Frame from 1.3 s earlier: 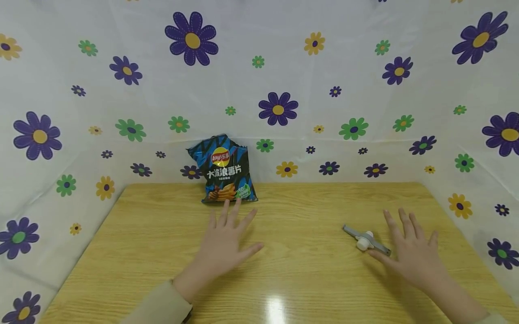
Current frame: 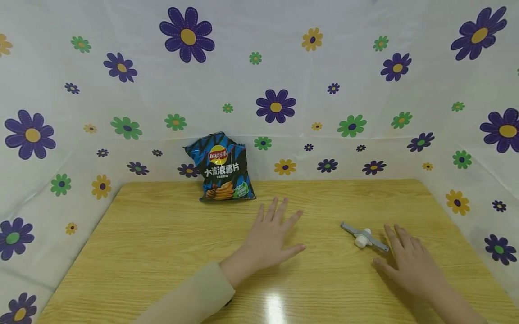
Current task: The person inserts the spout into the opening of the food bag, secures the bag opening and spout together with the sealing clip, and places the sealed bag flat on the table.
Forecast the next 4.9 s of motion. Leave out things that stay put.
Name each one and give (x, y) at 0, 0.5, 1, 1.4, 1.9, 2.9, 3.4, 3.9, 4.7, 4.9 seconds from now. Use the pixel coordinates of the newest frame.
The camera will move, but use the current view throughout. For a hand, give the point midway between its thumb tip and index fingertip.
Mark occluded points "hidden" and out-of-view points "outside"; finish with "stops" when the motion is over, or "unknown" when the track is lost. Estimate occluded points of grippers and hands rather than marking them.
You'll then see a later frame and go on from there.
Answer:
gray sealing clip: (364, 237) (364, 237) (364, 237) (362, 236) (359, 232) (346, 215) (330, 214) (317, 213) (306, 216) (304, 217)
white capped spout: (362, 238) (362, 238) (362, 238) (361, 238) (358, 235) (346, 217) (329, 217) (316, 217) (307, 216) (305, 217)
left hand: (293, 223) (307, 226) unknown
right hand: (363, 237) (359, 238) (355, 236) (354, 236) (353, 229) (341, 214) (324, 216) (311, 218) (302, 217) (301, 218)

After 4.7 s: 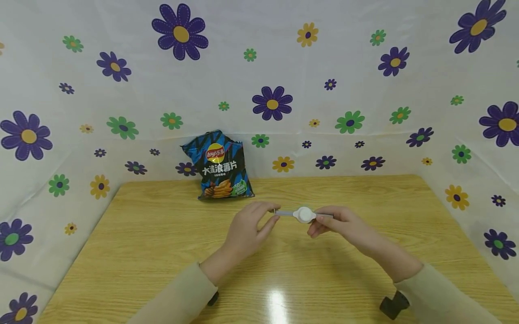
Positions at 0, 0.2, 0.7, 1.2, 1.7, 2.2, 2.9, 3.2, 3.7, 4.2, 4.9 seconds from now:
gray sealing clip: (303, 214) (302, 215) (298, 217) (295, 220) (295, 221) (295, 224) (293, 225) (292, 226) (291, 227) stops
white capped spout: (305, 214) (303, 215) (299, 217) (296, 220) (296, 221) (297, 222) (294, 224) (294, 226) (293, 229) (292, 229) (289, 226)
left hand: (271, 209) (270, 209) (265, 212) (262, 212) (261, 214) (263, 216) (263, 217) (264, 218) (264, 219) (266, 222) (263, 224)
right hand: (300, 214) (298, 215) (294, 216) (292, 219) (288, 216) (285, 219) (281, 221) stops

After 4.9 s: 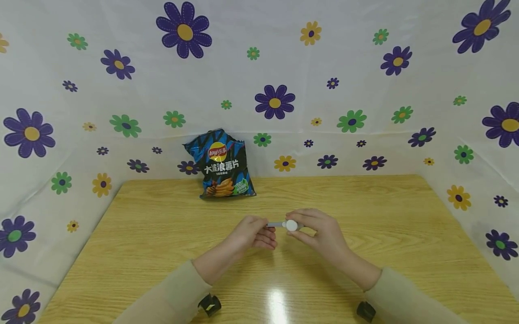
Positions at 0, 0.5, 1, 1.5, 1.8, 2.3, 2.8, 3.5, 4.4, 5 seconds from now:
gray sealing clip: (289, 225) (292, 223) (291, 226) (291, 226) (292, 226) (293, 224) (292, 224) (293, 224) (291, 228) (286, 242)

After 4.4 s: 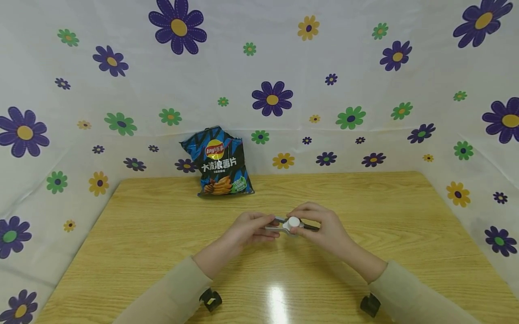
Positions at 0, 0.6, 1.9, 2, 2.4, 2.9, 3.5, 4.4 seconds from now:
gray sealing clip: (289, 226) (284, 240) (263, 235) (255, 236) (233, 235) (197, 235) (182, 245) (177, 239)
white capped spout: (293, 223) (291, 225) (299, 223) (299, 223) (300, 223) (302, 222) (304, 216) (313, 201)
left hand: (268, 217) (267, 217) (250, 208) (247, 208) (230, 208) (206, 210) (195, 222) (190, 231)
right hand: (279, 220) (278, 222) (286, 219) (286, 219) (287, 220) (289, 218) (291, 212) (300, 198)

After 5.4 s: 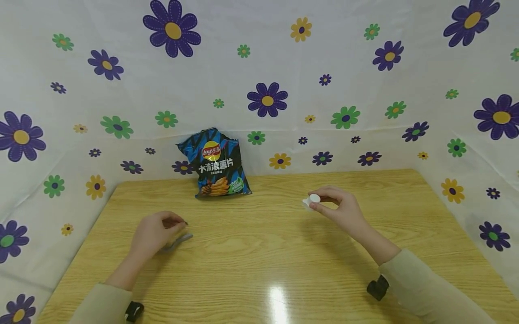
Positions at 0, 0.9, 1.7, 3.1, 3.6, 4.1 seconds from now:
left hand: (181, 221) (179, 205) (183, 188) (184, 166) (186, 161) (190, 158)

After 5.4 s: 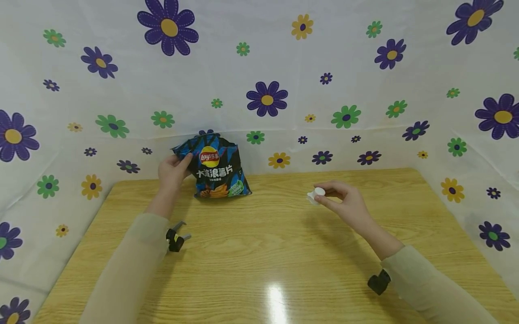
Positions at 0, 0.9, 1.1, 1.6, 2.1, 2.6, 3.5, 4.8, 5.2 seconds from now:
blue and black chip bag: (214, 167) (221, 172) (226, 175) (241, 184) (256, 193) (268, 205) (275, 210) stops
white capped spout: (317, 193) (317, 193) (317, 193) (317, 193) (317, 192) (316, 189) (315, 173) (301, 179) (298, 180)
left hand: (186, 154) (191, 159) (195, 161) (212, 169) (224, 177) (235, 188) (244, 193) stops
right hand: (304, 190) (305, 190) (305, 190) (305, 189) (305, 188) (304, 185) (302, 171) (290, 176) (286, 177)

